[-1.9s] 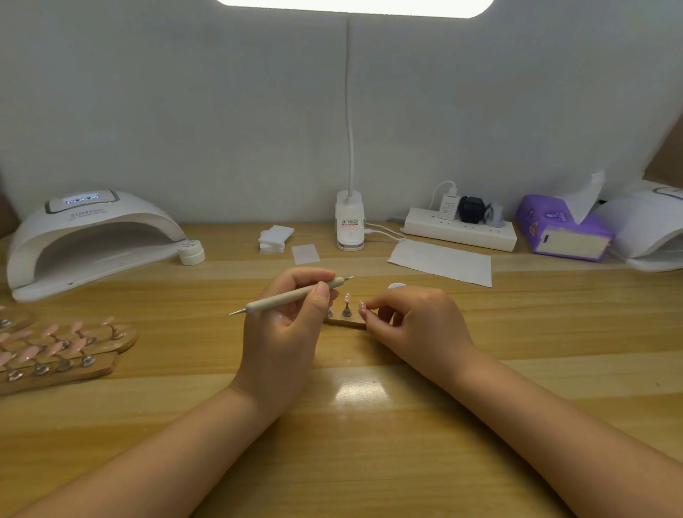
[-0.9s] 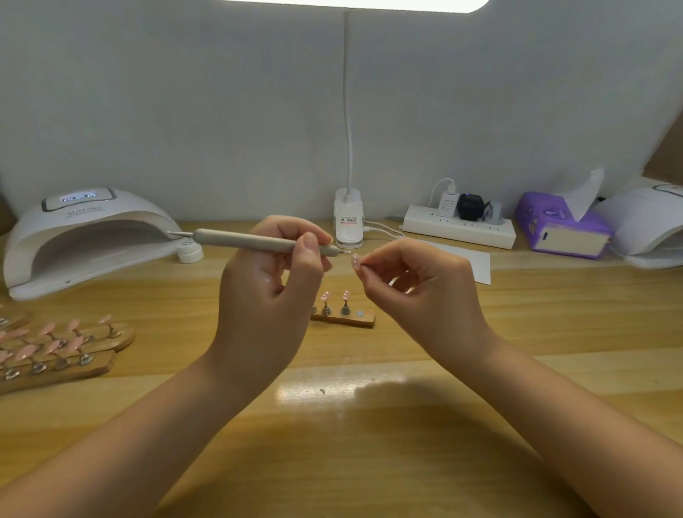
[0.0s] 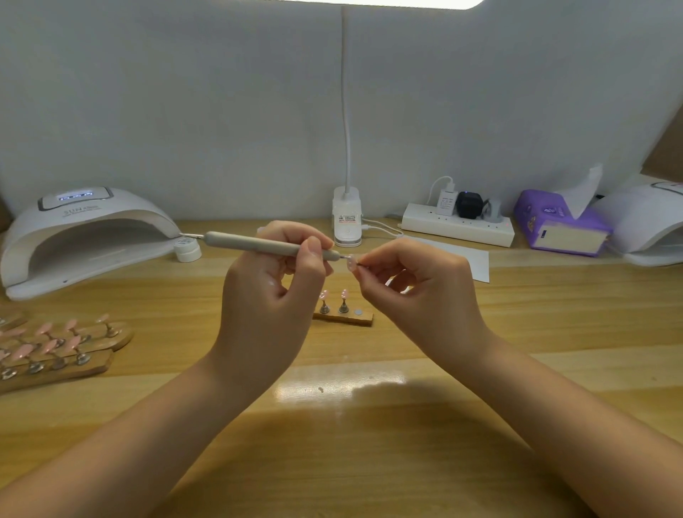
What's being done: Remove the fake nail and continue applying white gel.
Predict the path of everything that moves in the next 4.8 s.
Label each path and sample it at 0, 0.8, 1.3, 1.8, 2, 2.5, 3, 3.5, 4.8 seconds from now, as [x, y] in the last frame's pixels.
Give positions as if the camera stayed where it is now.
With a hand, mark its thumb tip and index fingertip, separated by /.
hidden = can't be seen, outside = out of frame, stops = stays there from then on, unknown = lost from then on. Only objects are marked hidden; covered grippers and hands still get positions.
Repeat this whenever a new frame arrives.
double-ended dotting tool: [267, 247] [259, 246] [264, 249] [267, 250] [261, 249] [265, 256] [265, 255] [234, 251] [230, 274]
pink fake nail on metal peg: [351, 262] [352, 261] [353, 260] [352, 261] [353, 261] [353, 260] [354, 260] [366, 269] [363, 308]
left hand: [310, 236]/[329, 241] [309, 230]/[324, 235] [315, 236]/[330, 244] [316, 236]/[330, 247] [310, 236]/[327, 241] [313, 244]/[330, 252] [313, 245]/[330, 251] [269, 231]/[288, 234] [254, 257]/[274, 262]
right hand: [354, 269]/[354, 262] [354, 268]/[354, 264] [355, 269]/[353, 263] [354, 270]/[354, 263] [355, 269]/[355, 264] [356, 269]/[354, 261] [355, 269]/[353, 262] [362, 279]/[360, 277] [350, 314]/[358, 299]

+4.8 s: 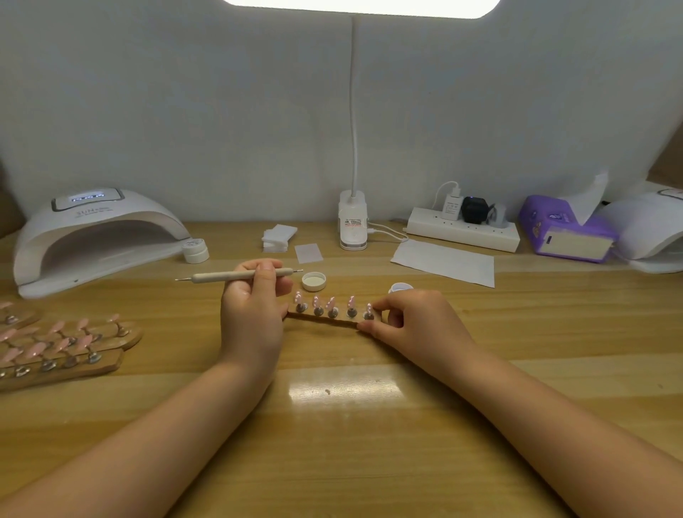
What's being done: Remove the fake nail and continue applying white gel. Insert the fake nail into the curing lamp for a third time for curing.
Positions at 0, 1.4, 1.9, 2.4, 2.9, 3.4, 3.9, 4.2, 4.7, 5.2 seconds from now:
double-ended dotting tool: [239, 276] [432, 257] [522, 280] [487, 264] [471, 260] [448, 262] [460, 258] [485, 265] [493, 267] [471, 246]
narrow wooden nail holder strip: [332, 319] [631, 263] outside outside [682, 262] [672, 255] stops
left hand: [262, 260]/[282, 265] [459, 248]/[476, 243] [549, 275]/[565, 276] [510, 253]/[529, 253] [492, 251]/[506, 257] [467, 253]/[481, 253] [486, 248]/[498, 253] [511, 258]/[523, 263] [514, 262]/[527, 265] [495, 233]/[508, 235]
right hand: [356, 317]/[364, 302] [633, 274]/[671, 292] outside outside [673, 265]/outside outside outside outside outside [541, 251]/[539, 257]

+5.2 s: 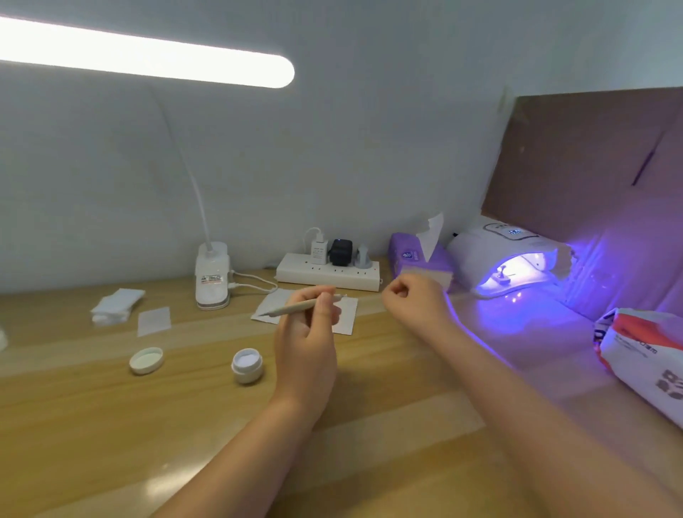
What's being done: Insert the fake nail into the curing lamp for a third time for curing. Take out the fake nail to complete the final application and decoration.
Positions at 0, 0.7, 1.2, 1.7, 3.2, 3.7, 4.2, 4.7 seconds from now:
double-ended dotting tool: [303, 305] outside outside outside [7, 376] [26, 393] [47, 389] [52, 388]
oval wooden nail holder: outside outside outside outside [164, 417] [157, 420] [146, 424] [138, 425]
left hand: [326, 290]/[337, 291] [26, 330]/[50, 328] outside outside [47, 354]/[69, 348] [70, 367]/[87, 364] [88, 369]/[105, 370] [87, 368]/[109, 372]
right hand: [388, 294]/[387, 300] [125, 365]/[129, 351] outside outside [230, 410]/[227, 371] [233, 404]/[220, 366] [229, 403]/[218, 367] [223, 397]/[217, 365]

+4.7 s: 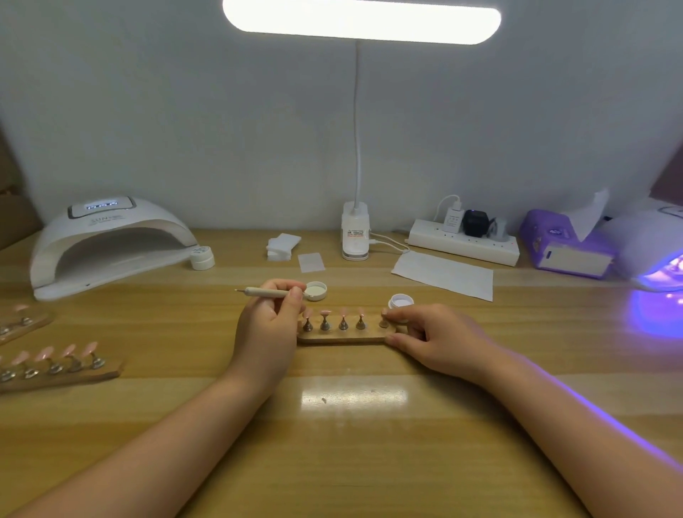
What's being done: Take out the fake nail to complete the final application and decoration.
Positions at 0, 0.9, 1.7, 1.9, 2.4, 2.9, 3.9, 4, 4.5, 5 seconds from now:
double-ended dotting tool: [273, 294] [274, 293] [276, 262] [302, 272] [309, 273] [247, 217] [273, 221] [275, 221] [276, 222] [284, 229]
small white gel jar: [401, 303] [402, 307] [404, 289] [383, 294] [366, 305] [355, 277] [341, 276] [340, 276] [339, 280] [337, 282]
left hand: [294, 284]/[307, 290] [295, 284]/[308, 288] [309, 253]/[317, 250] [334, 269]/[343, 270] [343, 272]/[345, 277] [273, 200]/[284, 229] [313, 226]/[311, 238] [312, 226]/[310, 240] [316, 229]/[311, 243] [320, 239]/[314, 249]
right hand: [383, 330]/[374, 304] [394, 314]/[414, 268] [393, 306]/[423, 248] [375, 318]/[404, 251] [356, 328]/[388, 260] [342, 293]/[379, 243] [330, 298]/[371, 221] [329, 297]/[369, 222] [328, 302]/[366, 234] [328, 304]/[364, 235]

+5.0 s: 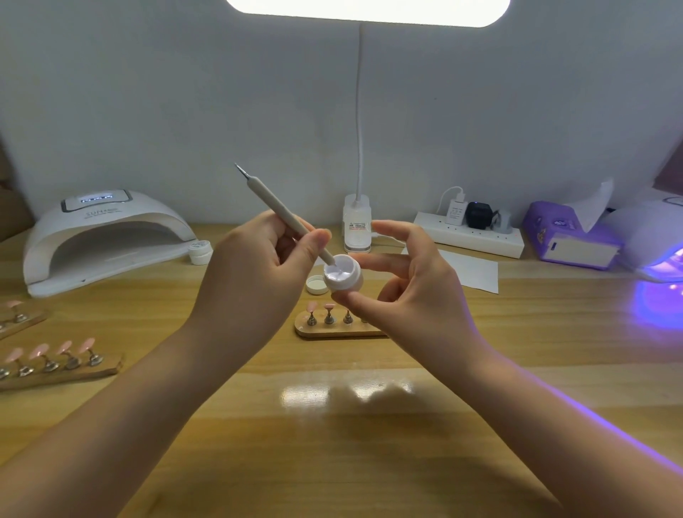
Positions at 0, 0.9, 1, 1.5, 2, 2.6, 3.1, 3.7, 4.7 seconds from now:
double-ended dotting tool: [288, 218] [271, 212] [269, 213] [274, 235] [276, 241] [275, 245] [270, 226] [266, 264] [258, 276]
small white gel jar: [343, 273] [345, 275] [345, 275] [345, 270] [346, 268] [349, 265] [405, 267] [422, 293] [420, 287]
left hand: [326, 228]/[319, 238] [300, 204]/[304, 227] [297, 203]/[303, 229] [292, 217]/[298, 249] [294, 220]/[300, 253] [292, 228]/[301, 254] [286, 218]/[302, 216] [284, 253]/[296, 254] [276, 267]/[289, 270]
right hand: [335, 296]/[370, 225] [335, 297]/[370, 228] [336, 296]/[371, 227] [337, 292]/[373, 223] [339, 289]/[375, 223] [342, 286]/[377, 221] [389, 274]/[435, 227] [413, 294]/[441, 254] [368, 331]/[386, 303]

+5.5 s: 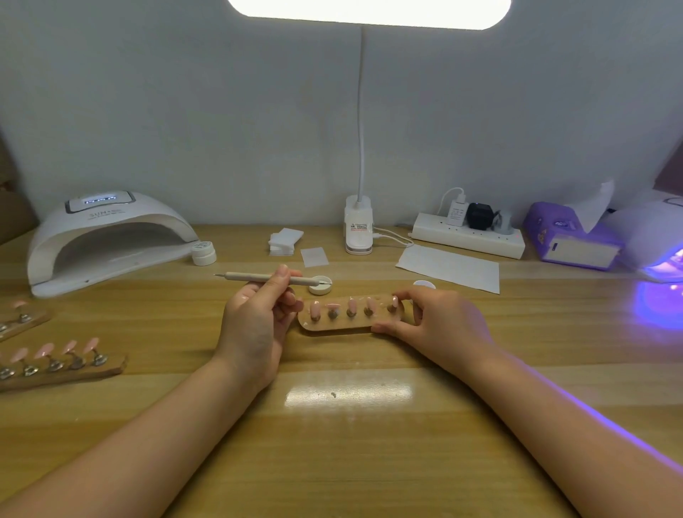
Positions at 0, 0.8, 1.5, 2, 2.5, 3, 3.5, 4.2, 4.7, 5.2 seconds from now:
double-ended dotting tool: [272, 279] [282, 275] [278, 262] [261, 217] [266, 220] [269, 226] [273, 230] [272, 226] [274, 228] [277, 229]
pink fake nail on metal peg: [393, 304] [390, 303] [387, 278] [362, 264] stops
left hand: [285, 270]/[302, 277] [309, 270]/[309, 282] [300, 250]/[301, 272] [299, 207]/[307, 219] [307, 212]/[323, 225] [313, 223]/[324, 229] [316, 225]/[328, 231] [316, 220]/[333, 226] [319, 222]/[333, 232] [320, 223]/[335, 232]
right hand: [372, 323]/[389, 290] [387, 304]/[383, 300] [384, 282]/[378, 282] [362, 273]/[356, 261] [358, 273]/[351, 262] [361, 272]/[353, 259] [362, 271]/[354, 260] [362, 270]/[356, 256] stops

